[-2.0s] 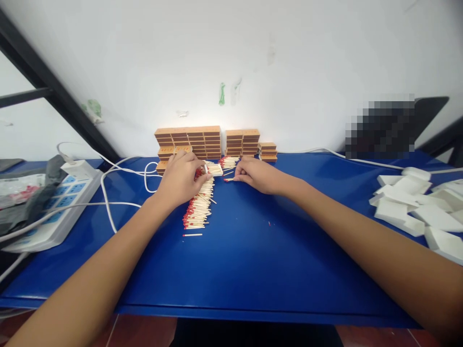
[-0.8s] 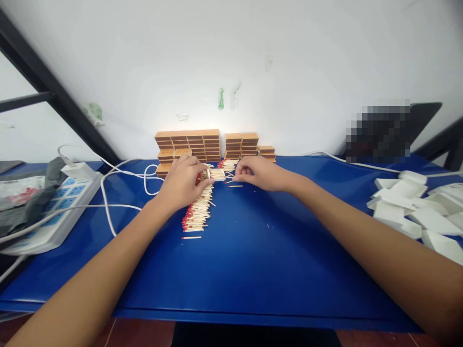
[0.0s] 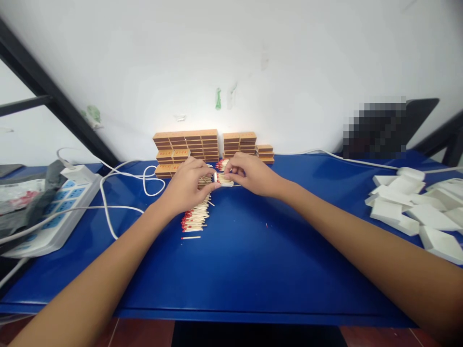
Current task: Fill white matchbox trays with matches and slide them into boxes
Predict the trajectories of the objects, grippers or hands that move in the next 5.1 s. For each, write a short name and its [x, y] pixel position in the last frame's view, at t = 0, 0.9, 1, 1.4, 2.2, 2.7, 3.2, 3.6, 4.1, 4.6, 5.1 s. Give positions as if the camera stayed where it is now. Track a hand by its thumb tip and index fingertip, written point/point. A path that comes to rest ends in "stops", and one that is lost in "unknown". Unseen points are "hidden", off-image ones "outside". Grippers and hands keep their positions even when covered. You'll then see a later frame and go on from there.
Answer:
white matchbox tray: [224, 179] [214, 171] [214, 172] [221, 176] [224, 176] [224, 179] [230, 191] [238, 199] [242, 203] stops
red-tipped matchstick: [234, 184] [234, 184] [234, 184] [234, 184] [234, 184] [233, 182] [233, 180] [245, 187] [242, 197] hidden hidden
left hand: [222, 184]/[217, 177] [212, 176]/[206, 172] [213, 177]/[207, 172] [219, 181]/[215, 172] [221, 180]/[215, 176] [222, 184]/[216, 177] [229, 198]/[222, 190] [238, 209]/[230, 199] [242, 212]/[235, 204] stops
right hand: [226, 175]/[227, 176] [233, 177]/[237, 181] [232, 175]/[236, 178] [226, 174]/[229, 178] [229, 168]/[234, 172] [238, 177]/[239, 178] [235, 178]/[237, 181] [250, 183]/[254, 187] [249, 200]/[250, 207] [255, 196]/[253, 200] [250, 199]/[244, 203]

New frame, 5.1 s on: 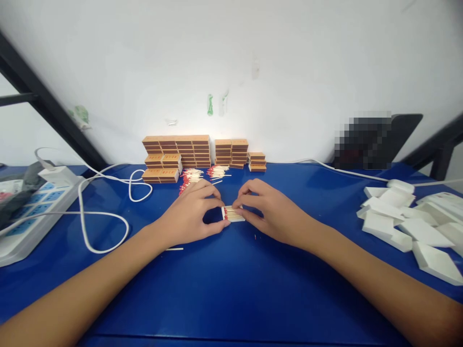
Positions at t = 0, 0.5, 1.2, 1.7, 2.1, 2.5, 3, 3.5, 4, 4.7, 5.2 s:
white matchbox tray: [233, 214] [233, 215] [232, 218] [231, 216] [233, 216] [232, 217] [234, 216] [219, 189] [221, 185] [222, 189] [219, 193]
orange matchbox sleeve: [257, 155] [257, 155] [257, 155] [257, 155] [257, 155] [257, 155] [256, 153] [257, 156] [242, 179] [239, 185] [230, 190]
left hand: [229, 222]/[226, 213] [228, 223]/[227, 213] [230, 225]/[228, 218] [230, 224]/[227, 217] [231, 225]/[227, 217] [231, 225]/[227, 217] [229, 226]/[226, 215] [219, 198]/[211, 190] [216, 193]/[212, 187] [218, 197]/[215, 187] [226, 205]/[221, 186]
right hand: [239, 209]/[232, 213] [239, 207]/[234, 212] [236, 210]/[236, 213] [235, 215]/[239, 217] [234, 217]/[237, 216] [236, 214]/[238, 214] [260, 153]/[266, 159] [259, 150]/[268, 166] [242, 177]/[253, 192] [244, 178]/[249, 183] [238, 186]/[231, 183]

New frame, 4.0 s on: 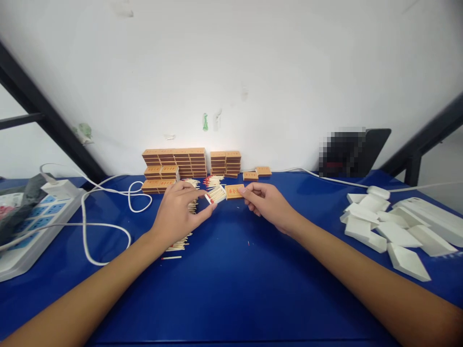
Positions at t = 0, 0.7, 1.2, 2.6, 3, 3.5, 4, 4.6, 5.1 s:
white matchbox tray: [216, 196] [217, 200] [215, 204] [226, 213] [225, 213] [225, 212] [224, 212] [217, 205] hidden
orange matchbox sleeve: [235, 191] [232, 196] [224, 201] [227, 202] [226, 202] [225, 205] [224, 204] [226, 201] [169, 170]
left hand: [212, 204]/[209, 198] [214, 207]/[211, 197] [221, 215]/[217, 197] [220, 208]/[223, 189] [220, 210]/[226, 192] [221, 212]/[224, 187] [222, 210]/[219, 184] [225, 214]/[222, 197] [169, 175]/[166, 165]
right hand: [235, 189]/[246, 201] [237, 189]/[242, 193] [231, 197]/[226, 194] [226, 205]/[220, 190] [220, 215]/[217, 197] [221, 216]/[215, 200] [220, 216]/[222, 198] [221, 207]/[231, 203] [236, 192]/[238, 190]

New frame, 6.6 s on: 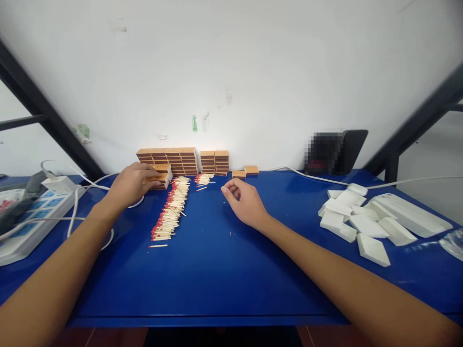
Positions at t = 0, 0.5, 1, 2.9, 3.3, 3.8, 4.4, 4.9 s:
left hand: [159, 179]/[162, 177] [164, 180]/[169, 179] [168, 178]/[169, 173] [192, 195]/[192, 193] [204, 215]/[204, 194] [209, 226]/[207, 216] [206, 226]/[203, 215] [205, 228]/[202, 215]
right hand: [223, 187]/[225, 192] [223, 187]/[225, 193] [230, 182]/[231, 187] [285, 182]/[283, 177] [232, 216]/[223, 223] [213, 200]/[212, 202] [213, 185]/[215, 189] [203, 191]/[203, 190]

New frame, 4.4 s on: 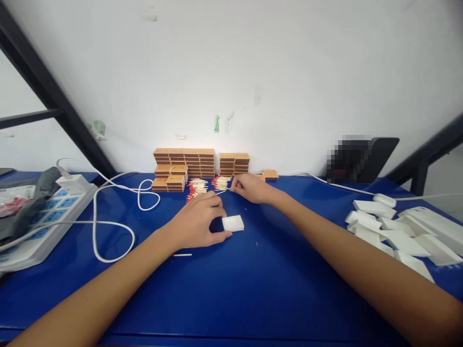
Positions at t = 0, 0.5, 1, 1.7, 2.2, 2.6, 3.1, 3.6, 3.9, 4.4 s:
white matchbox tray: [233, 224] [233, 225] [222, 205] [221, 206] [217, 200] [220, 206] [218, 204] [215, 199] [214, 201] [219, 204]
left hand: [231, 234]/[226, 221] [230, 236]/[225, 221] [222, 214]/[215, 205] [219, 213]/[212, 206] [215, 207]/[209, 200] [218, 213]/[213, 204] [216, 212]/[210, 203] [214, 207]/[209, 199] [214, 207]/[209, 200] [217, 213]/[211, 203]
right hand: [232, 188]/[234, 193] [221, 194]/[222, 193] [227, 187]/[230, 190] [222, 190]/[224, 192] [226, 188]/[227, 192] [223, 194]/[224, 196] [223, 192]/[224, 194] [223, 188]/[224, 192] [221, 197]/[222, 201] [224, 190]/[226, 193]

